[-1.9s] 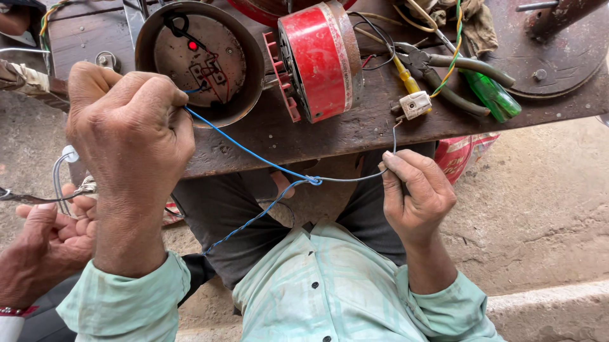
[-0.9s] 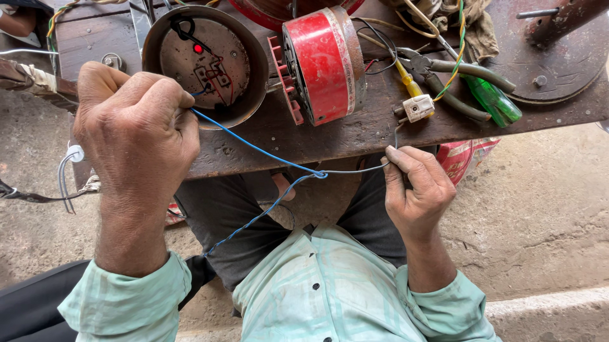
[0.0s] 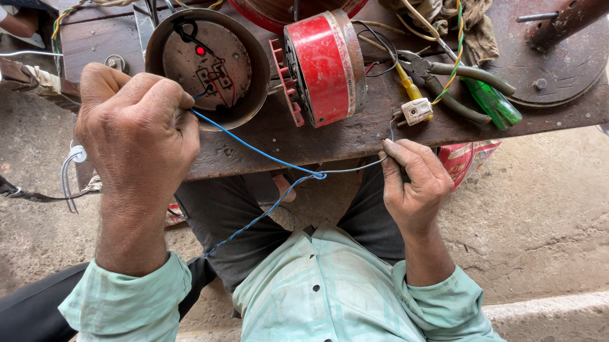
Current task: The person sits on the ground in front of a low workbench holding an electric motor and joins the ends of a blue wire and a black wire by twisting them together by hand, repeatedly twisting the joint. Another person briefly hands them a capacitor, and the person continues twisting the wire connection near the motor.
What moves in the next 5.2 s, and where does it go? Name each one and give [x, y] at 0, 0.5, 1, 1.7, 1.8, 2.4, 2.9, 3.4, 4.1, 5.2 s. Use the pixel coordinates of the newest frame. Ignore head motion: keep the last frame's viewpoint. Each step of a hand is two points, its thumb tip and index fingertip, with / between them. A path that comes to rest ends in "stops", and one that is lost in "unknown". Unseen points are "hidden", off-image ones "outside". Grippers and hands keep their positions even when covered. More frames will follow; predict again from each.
blue and black twisted wire lead: [320, 176] [319, 173] [318, 174] [321, 173] [320, 173] [322, 175] [321, 179] [305, 264] [243, 154] [294, 177]
left hand: [180, 112]/[182, 114] [182, 110]/[182, 112] [183, 107]/[181, 109] [185, 118]/[185, 119] [185, 119]/[185, 120] [184, 118]/[184, 120] [185, 113]/[181, 117] [246, 196]/[240, 192] [271, 190]/[269, 190] [282, 229]/[294, 210]
right hand: [382, 151]/[389, 141] [382, 149]/[388, 139] [382, 148]/[388, 138] [386, 145]/[392, 135] [385, 146]/[391, 136] [384, 148]/[392, 137] [386, 148]/[392, 140] [353, 214]/[355, 203] [279, 287]/[271, 259] [282, 274]/[282, 258]

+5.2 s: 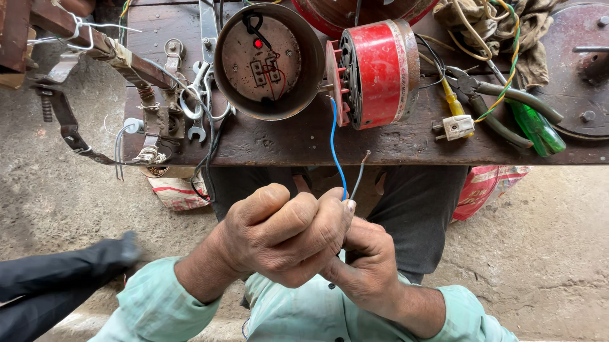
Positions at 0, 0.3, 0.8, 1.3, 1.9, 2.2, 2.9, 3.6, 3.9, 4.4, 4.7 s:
blue and black twisted wire lead: [341, 173] [331, 168] [316, 180] [320, 226] [317, 224] [319, 223] [322, 224] [329, 229] [334, 229] [375, 186] [391, 235]
left hand: [328, 219]/[343, 202] [329, 214]/[328, 207] [328, 228]/[314, 224] [206, 71]/[170, 39] [202, 31]/[232, 36] [207, 33]/[234, 34] [220, 32]/[238, 28] [221, 35]/[240, 27] [209, 33]/[223, 35] [377, 237]/[401, 215] [382, 224]/[391, 208]
right hand: [315, 265]/[314, 251] [321, 268]/[320, 245] [310, 267]/[318, 233] [348, 242]/[347, 229] [347, 241]/[347, 227] [348, 240]/[349, 226] [352, 240]/[353, 226] [359, 249]/[361, 235] [364, 250]/[368, 236] [363, 245]/[372, 234] [416, 236]/[415, 222]

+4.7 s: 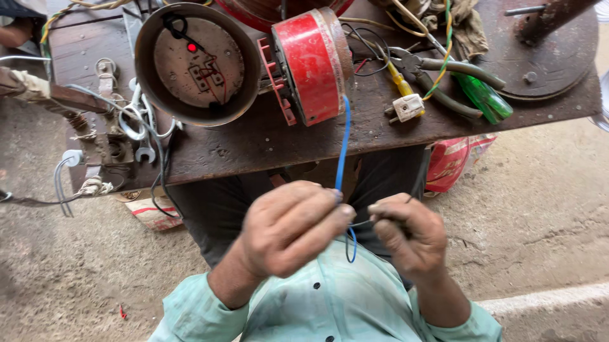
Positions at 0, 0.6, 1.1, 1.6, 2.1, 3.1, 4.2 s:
blue and black twisted wire lead: [350, 228] [325, 202] [307, 196] [311, 182] [309, 179] [309, 174] [306, 171]
left hand: [334, 220]/[337, 204] [192, 153]/[196, 147] [169, 135]/[176, 138] [174, 125]/[178, 129] [177, 115]/[179, 114] [169, 121]/[172, 119] [176, 115]/[172, 121]
right hand: [379, 222]/[376, 209] [383, 171]/[387, 153] [349, 163]/[356, 146] [355, 154]/[362, 136] stops

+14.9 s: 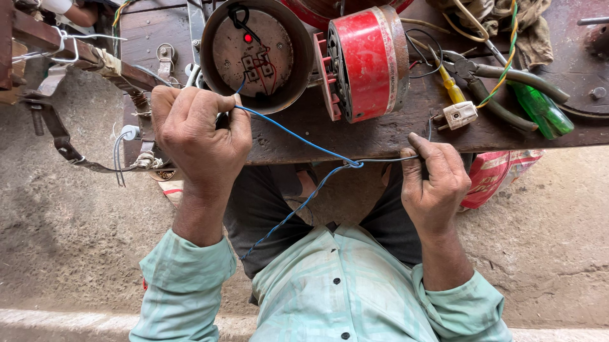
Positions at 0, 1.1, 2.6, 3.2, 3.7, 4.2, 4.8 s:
blue and black twisted wire lead: [355, 163] [351, 185] [355, 184] [358, 187] stops
left hand: [233, 104]/[230, 109] [238, 92]/[232, 102] [256, 94]/[248, 103] [257, 105]/[249, 115] stops
right hand: [403, 148]/[414, 135] [400, 165]/[413, 150] [402, 167]/[414, 151] [403, 167]/[417, 151] [407, 167]/[419, 153] stops

